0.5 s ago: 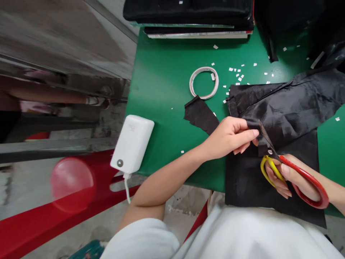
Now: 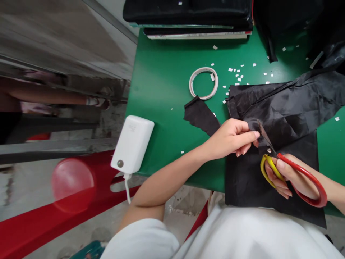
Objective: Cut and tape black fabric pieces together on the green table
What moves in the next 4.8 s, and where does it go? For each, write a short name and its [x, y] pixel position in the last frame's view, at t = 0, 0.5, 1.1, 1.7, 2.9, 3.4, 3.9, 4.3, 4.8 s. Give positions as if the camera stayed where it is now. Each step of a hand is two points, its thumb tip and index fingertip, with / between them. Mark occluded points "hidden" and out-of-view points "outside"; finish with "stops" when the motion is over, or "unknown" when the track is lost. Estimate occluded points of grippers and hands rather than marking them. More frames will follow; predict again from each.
left hand: [271, 138]/[253, 146] [270, 138]/[255, 147] [265, 138]/[256, 147] [262, 125]/[244, 142] [270, 128]/[241, 141] [275, 136]/[247, 154] [275, 136]/[249, 152] [273, 135]/[247, 152] [266, 124]/[246, 147]

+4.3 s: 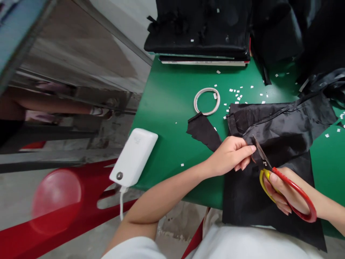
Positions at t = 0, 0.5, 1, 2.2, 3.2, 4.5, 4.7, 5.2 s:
left hand: [268, 150]/[245, 166] [261, 140]/[244, 161] [258, 137]/[245, 152] [263, 150]/[246, 162] [260, 145]/[245, 158] [258, 144]/[243, 156] [255, 143]/[241, 155] [238, 124]/[235, 129]
right hand: [266, 175]/[274, 196] [262, 176]/[272, 195] [263, 175]/[273, 195] [275, 177]/[272, 194] [265, 174]/[274, 194] [268, 173]/[275, 195] [268, 175]/[275, 195] [272, 172]/[272, 192]

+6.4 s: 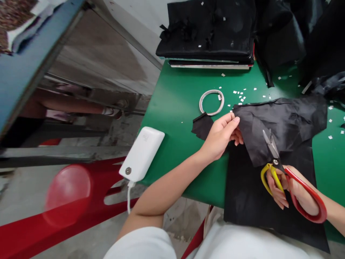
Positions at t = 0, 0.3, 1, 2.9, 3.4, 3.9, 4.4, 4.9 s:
scissors with red and yellow handles: [284, 175] [289, 169] [313, 156] [283, 187] [283, 186] [282, 185] stops
left hand: [243, 118]/[237, 129] [248, 121]/[238, 128] [259, 132]/[245, 133] [267, 140]/[250, 148] [270, 147]/[255, 154] [272, 150]/[257, 158] [272, 149]/[256, 156] [271, 148]/[256, 154]
right hand: [287, 186]/[273, 193] [294, 176]/[271, 184] [274, 157]/[288, 163] [276, 211]/[261, 196] unknown

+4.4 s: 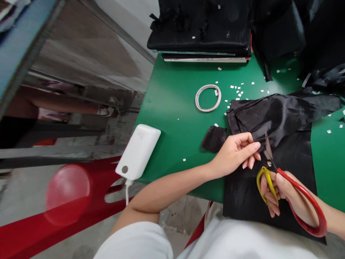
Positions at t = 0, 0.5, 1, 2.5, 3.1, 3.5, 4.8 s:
left hand: [270, 144]/[254, 152] [269, 143]/[254, 150] [268, 143]/[254, 151] [266, 142]/[255, 150] [259, 140]/[253, 147] [258, 137]/[252, 142] [264, 140]/[248, 149]
right hand: [274, 173]/[262, 199] [270, 173]/[262, 203] [266, 175]/[260, 204] [258, 180]/[261, 201] [256, 181]/[265, 202] [260, 179]/[266, 201] unknown

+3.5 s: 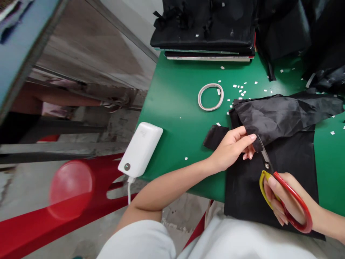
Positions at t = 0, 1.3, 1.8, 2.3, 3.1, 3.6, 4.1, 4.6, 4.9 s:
left hand: [262, 137]/[254, 142] [268, 141]/[251, 149] [267, 146]/[248, 155] [271, 151]/[253, 159] [264, 151]/[254, 158] [264, 151]/[256, 156] [262, 151]/[253, 156] [258, 139]/[248, 146] [264, 140]/[247, 147]

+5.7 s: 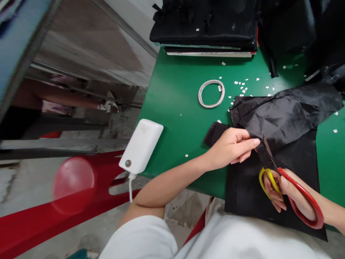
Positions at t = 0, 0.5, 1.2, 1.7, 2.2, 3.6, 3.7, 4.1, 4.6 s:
left hand: [265, 143]/[252, 152] [264, 147]/[255, 154] [263, 149]/[258, 152] [263, 148]/[254, 153] [264, 147]/[256, 151] [266, 144]/[250, 155] [265, 144]/[249, 158] [269, 147]/[246, 161] [269, 152]/[241, 166]
right hand: [279, 176]/[273, 199] [277, 173]/[273, 198] [272, 172]/[269, 196] [271, 173]/[274, 199] [267, 175]/[279, 198] [276, 178]/[271, 195] [274, 179]/[271, 196] [272, 176]/[271, 194] [270, 176]/[272, 195]

